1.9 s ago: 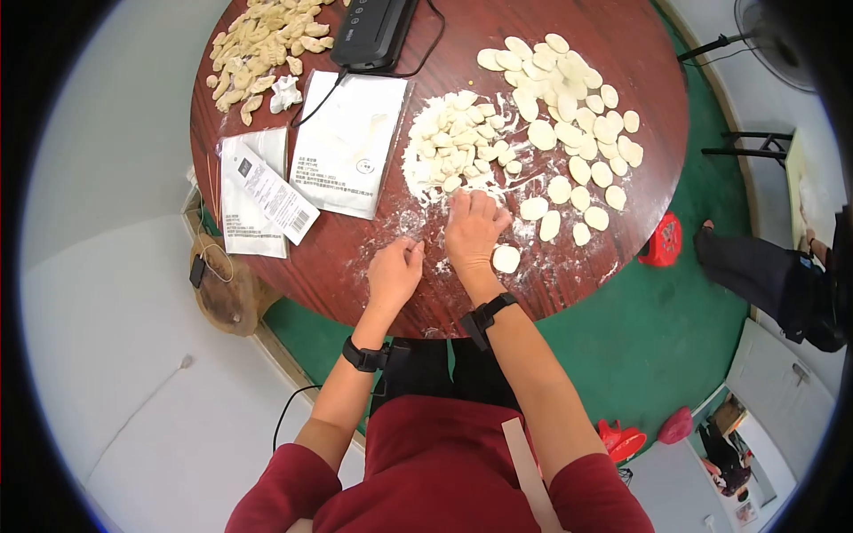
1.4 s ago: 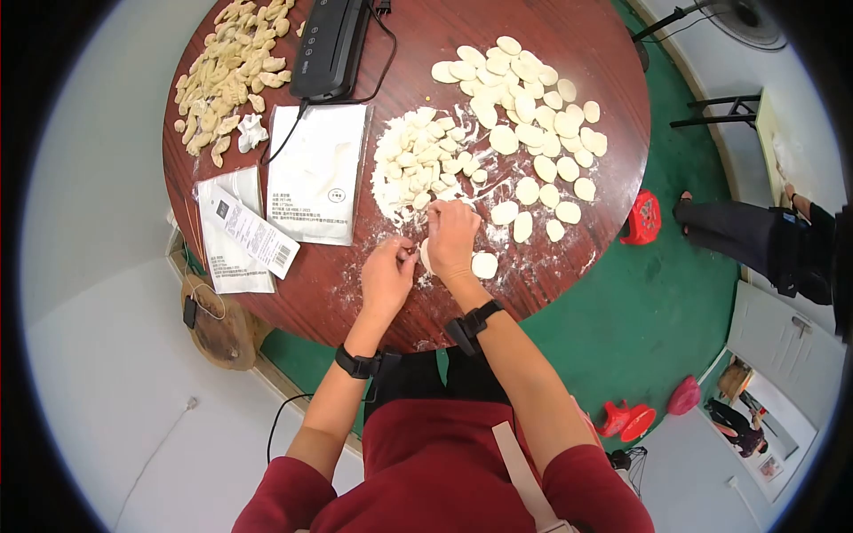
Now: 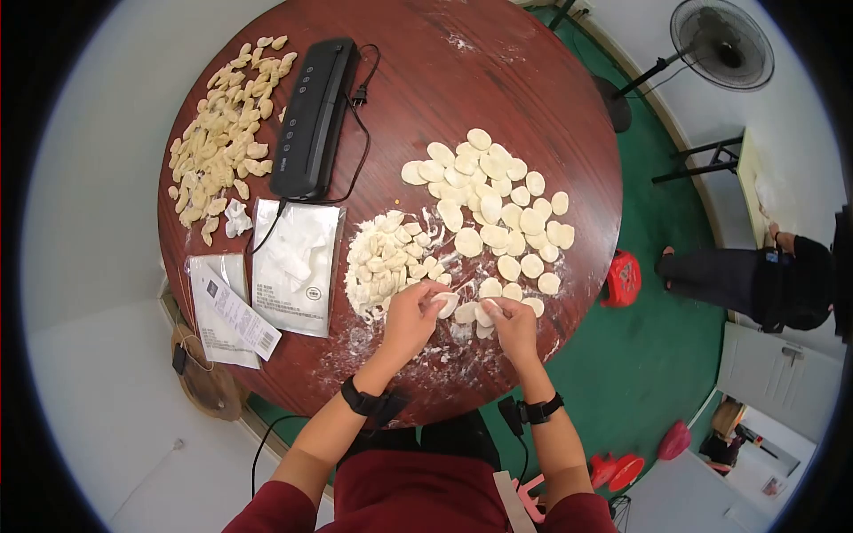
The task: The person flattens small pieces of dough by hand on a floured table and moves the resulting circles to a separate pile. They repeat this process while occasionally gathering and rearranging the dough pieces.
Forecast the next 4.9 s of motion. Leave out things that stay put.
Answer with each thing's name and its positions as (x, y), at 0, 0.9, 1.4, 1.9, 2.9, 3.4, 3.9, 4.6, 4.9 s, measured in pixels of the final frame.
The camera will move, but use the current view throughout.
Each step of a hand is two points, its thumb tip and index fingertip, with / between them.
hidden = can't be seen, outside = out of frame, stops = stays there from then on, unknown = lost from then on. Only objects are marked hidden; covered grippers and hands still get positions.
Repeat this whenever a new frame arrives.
round dough disc: (492, 305) (524, 144) stops
large oval dough disc: (445, 304) (454, 285) (463, 280) (466, 271) stops
small dough piece: hidden hidden hidden hidden (383, 332) (374, 362) stops
small dough piece: hidden hidden hidden hidden (407, 334) (421, 363) (426, 339) (423, 317) (388, 305)
left hand: (439, 303)/(445, 293) (451, 285)/(453, 271) (460, 280)/(463, 266) (423, 290)/(425, 285) (389, 332)/(386, 324) (371, 362)/(373, 357) (375, 356)/(375, 351) (359, 354)/(363, 347) (372, 363)/(369, 349)
right hand: (485, 306)/(484, 304) (523, 145)/(520, 130) (528, 202)/(526, 185) (484, 261)/(480, 251) (405, 341)/(404, 323) (418, 368)/(417, 354) (424, 345)/(426, 336) (420, 323)/(423, 307) (383, 311)/(387, 302)

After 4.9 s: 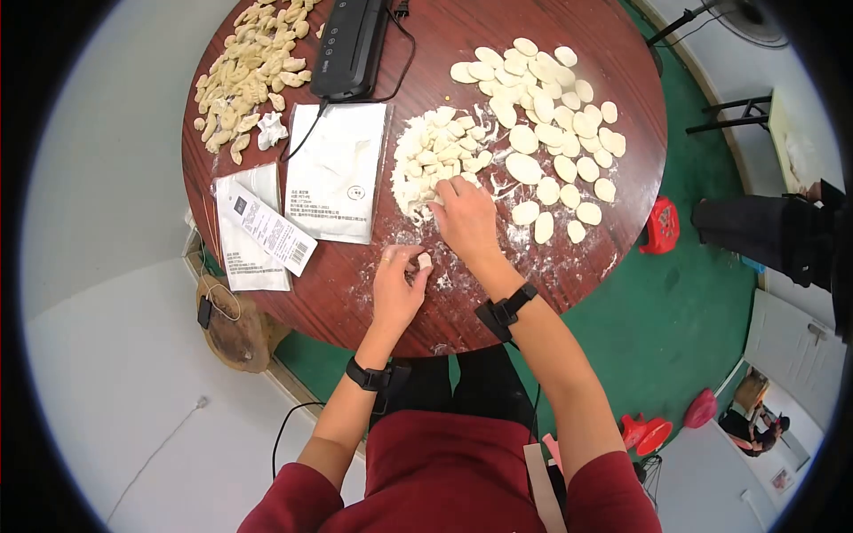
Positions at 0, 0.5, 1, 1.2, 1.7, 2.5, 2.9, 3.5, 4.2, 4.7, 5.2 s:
small dough piece: (441, 199) (494, 269) hidden hidden hidden hidden hidden hidden hidden hidden (495, 258)
left hand: (421, 268)/(418, 251) (427, 284)/(425, 268) (424, 278)/(424, 262) (421, 274)/(424, 258) (437, 258)/(429, 240) (456, 215)/(432, 184) (454, 213)/(430, 181) (465, 220)/(448, 182) (447, 211)/(420, 181) (419, 221)/(421, 209) (445, 248)/(420, 199)
right hand: (435, 206)/(440, 194) (494, 278)/(495, 263) (497, 275)/(496, 261) (493, 276)/(491, 267) (477, 248)/(484, 238) (460, 224)/(473, 187) (452, 225)/(467, 190) (448, 233)/(460, 198) (460, 225)/(471, 194) (475, 236)/(479, 234) (437, 270)/(431, 270)

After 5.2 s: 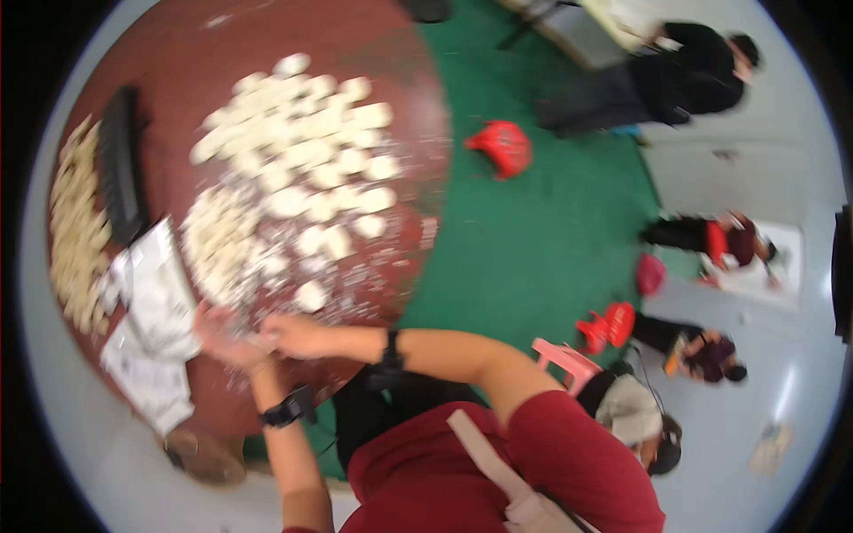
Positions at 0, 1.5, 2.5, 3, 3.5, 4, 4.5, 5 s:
small dough piece: hidden hidden (255, 343) (250, 334) (262, 279) (264, 343) hidden hidden
small dough piece: (311, 296) hidden (305, 299) (313, 277) (313, 285) (309, 311) hidden hidden
left hand: (232, 334)/(209, 297) (250, 285)/(229, 270) (233, 330)/(230, 324) (256, 341)/(247, 330) (267, 290)/(262, 277) (277, 353)/(261, 341) (242, 301)/(215, 291) (255, 294)/(219, 281)
right hand: (267, 338)/(265, 339) (268, 341)/(238, 313) (300, 290)/(293, 277) (310, 284)/(303, 275) (321, 300)/(307, 294) (318, 318)/(304, 312) (292, 270)/(279, 247) (288, 278)/(277, 246)

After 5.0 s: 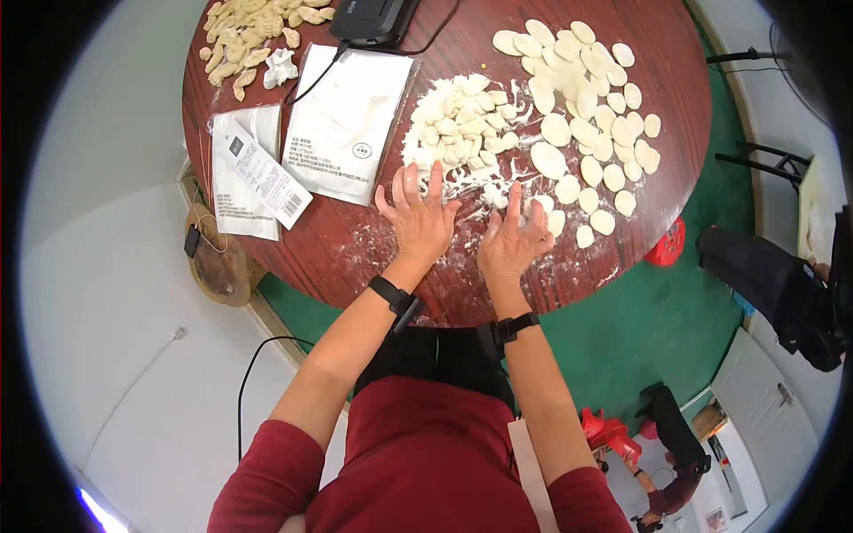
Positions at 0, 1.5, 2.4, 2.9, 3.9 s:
small dough piece: hidden (452, 190) (425, 254) hidden hidden
small dough piece: hidden (516, 197) (471, 269) hidden hidden
left hand: (453, 202)/(438, 165) (455, 193)/(453, 184) (428, 237)/(428, 221) (439, 200)/(432, 170) (438, 200)/(427, 171)
right hand: (492, 215)/(515, 187) (517, 198)/(521, 194) (471, 247)/(473, 228) (419, 256)/(407, 224) (431, 244)/(434, 207)

